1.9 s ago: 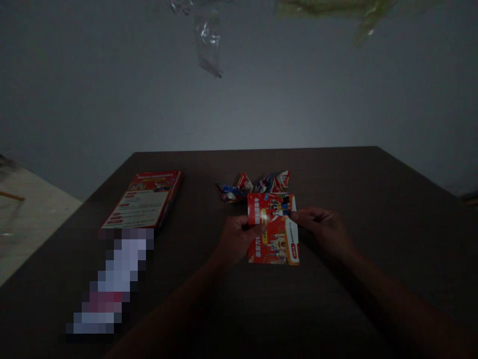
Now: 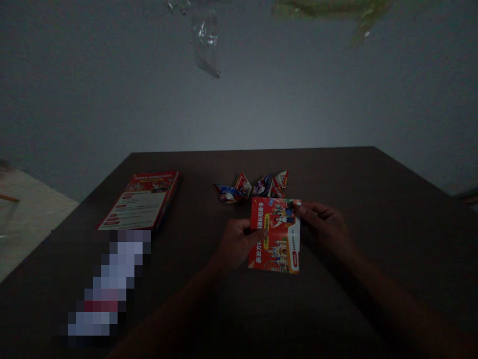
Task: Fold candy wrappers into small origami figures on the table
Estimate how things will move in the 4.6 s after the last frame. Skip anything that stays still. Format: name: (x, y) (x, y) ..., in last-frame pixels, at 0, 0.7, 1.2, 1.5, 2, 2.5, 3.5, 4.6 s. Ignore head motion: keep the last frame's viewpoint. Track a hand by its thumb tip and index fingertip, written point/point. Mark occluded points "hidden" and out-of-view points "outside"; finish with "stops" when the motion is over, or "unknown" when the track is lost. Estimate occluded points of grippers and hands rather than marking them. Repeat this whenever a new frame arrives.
red printed paper sheet: (275, 234) (268, 224) (266, 223) (265, 221) (264, 219) (263, 217) (267, 220) (270, 240)
left hand: (270, 232)/(270, 227) (265, 223)/(262, 217) (263, 221)/(260, 215) (262, 221)/(258, 215) (261, 219)/(256, 215) (259, 218)/(255, 214) (260, 221)/(258, 215) (252, 220)/(248, 230)
right hand: (298, 210)/(294, 208) (291, 222)/(287, 229) (289, 225)/(286, 227) (288, 227)/(285, 228) (286, 229)/(285, 231) (284, 228)/(286, 232) (295, 224)/(290, 209) (285, 236)/(280, 234)

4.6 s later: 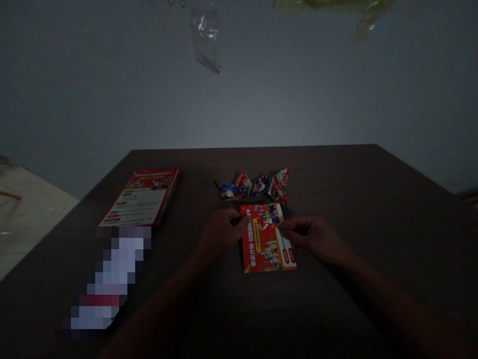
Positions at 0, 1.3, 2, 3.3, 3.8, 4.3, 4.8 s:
left hand: (250, 218)/(246, 227) (267, 238)/(268, 236) (269, 243)/(280, 240) stops
right hand: (282, 234)/(277, 231) (282, 237)/(279, 236) (288, 240)/(285, 236) (283, 223)/(279, 218) (280, 214)/(278, 211) (282, 221)/(279, 222) (288, 235)/(282, 231)

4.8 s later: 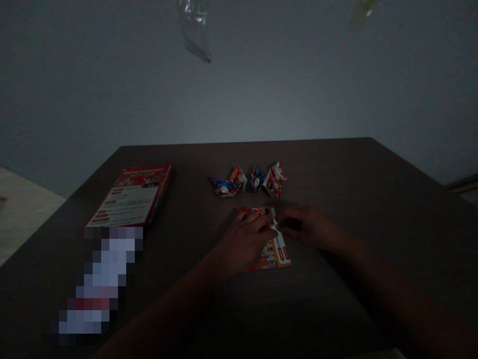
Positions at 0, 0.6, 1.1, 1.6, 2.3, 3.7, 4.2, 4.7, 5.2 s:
red printed paper sheet: (264, 238) (263, 238) (263, 238) (263, 235) (261, 226) (265, 226) (267, 228) (275, 220) (273, 223)
left hand: (265, 240)/(276, 237) (264, 241)/(275, 237) (265, 242)/(276, 237) (279, 268)/(278, 238) (265, 243)/(269, 241) (262, 223)/(264, 220) (262, 222)/(262, 220) (260, 245)/(263, 206) (272, 254)/(276, 221)
right hand: (284, 229)/(278, 225) (288, 248)/(274, 224) (298, 276)/(272, 225) (293, 262)/(275, 231) (288, 258)/(279, 229) (289, 214)/(279, 213) (287, 231)/(278, 222) (292, 222)/(288, 213) (288, 235)/(283, 222)

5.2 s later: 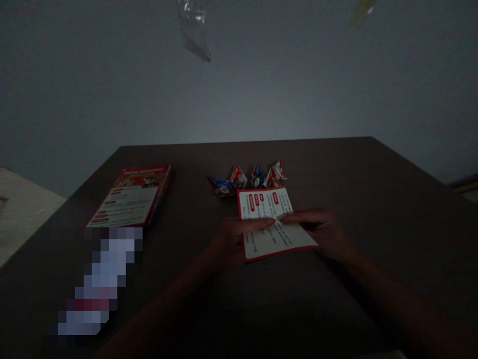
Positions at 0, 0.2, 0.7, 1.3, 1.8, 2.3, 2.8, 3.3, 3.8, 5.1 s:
red printed paper sheet: (273, 223) (269, 214) (272, 207) (262, 244) (265, 250) (267, 252) (267, 253) (272, 246) (272, 242) (269, 236)
left hand: (272, 255)/(276, 222) (266, 238)/(275, 224) (258, 225)/(263, 239) (255, 217)/(257, 213) (268, 229)/(268, 226) (270, 232)/(271, 227) (270, 230)/(275, 229) (266, 226)/(271, 227) stops
right hand: (288, 236)/(283, 223) (286, 233)/(279, 225) (295, 217)/(289, 227) (284, 241)/(286, 250) (284, 240)/(292, 252) (284, 239)/(297, 253) (283, 240)/(293, 251) (286, 236)/(287, 233) (280, 231)/(279, 226) (284, 229)/(275, 222)

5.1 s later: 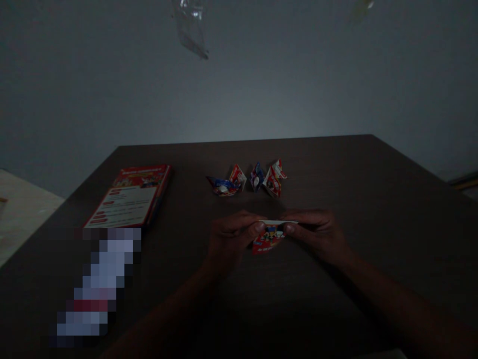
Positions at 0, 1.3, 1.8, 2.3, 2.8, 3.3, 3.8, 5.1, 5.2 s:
red printed paper sheet: (269, 235) (267, 242) (269, 246) (268, 247) (268, 249) (270, 249) (268, 253) (258, 231) (258, 231)
left hand: (264, 225)/(271, 225) (272, 232)/(276, 231) (270, 231)/(272, 231) (266, 226)/(266, 228) (263, 224)/(264, 226) (266, 224)/(265, 223) (267, 222)/(269, 225) (247, 203)/(246, 206) (247, 203)/(246, 206)
right hand: (283, 229)/(274, 221) (282, 234)/(272, 232) (284, 228)/(282, 225) (283, 226)/(281, 223) (281, 225)/(278, 224) (280, 225)/(278, 228) (274, 229)/(273, 234) (276, 226)/(281, 238) (277, 225)/(286, 240)

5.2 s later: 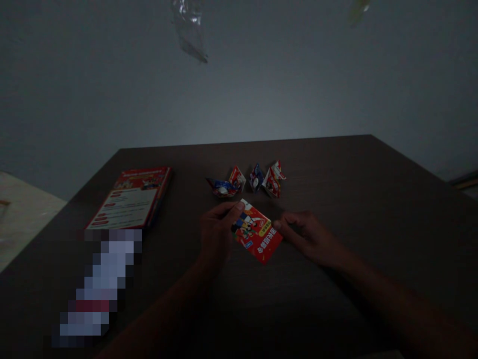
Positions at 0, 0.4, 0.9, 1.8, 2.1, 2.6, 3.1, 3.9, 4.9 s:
red printed paper sheet: (256, 231) (259, 237) (277, 253) (279, 249) (281, 253) (282, 255) (279, 240) (268, 255) (270, 260)
left hand: (245, 204)/(245, 207) (247, 207)/(246, 211) (267, 224)/(266, 230) (268, 224)/(270, 234) (271, 226)/(274, 236) (273, 227)/(274, 239) (279, 234)/(281, 236) (274, 237)/(271, 247) (277, 239)/(271, 252)
right hand: (275, 225)/(284, 240) (276, 230)/(290, 244) (272, 225)/(268, 229) (277, 223)/(273, 225) (279, 221)/(275, 227) (279, 222)/(275, 228) (288, 210)/(284, 215) (276, 225)/(271, 229) (279, 226)/(274, 230)

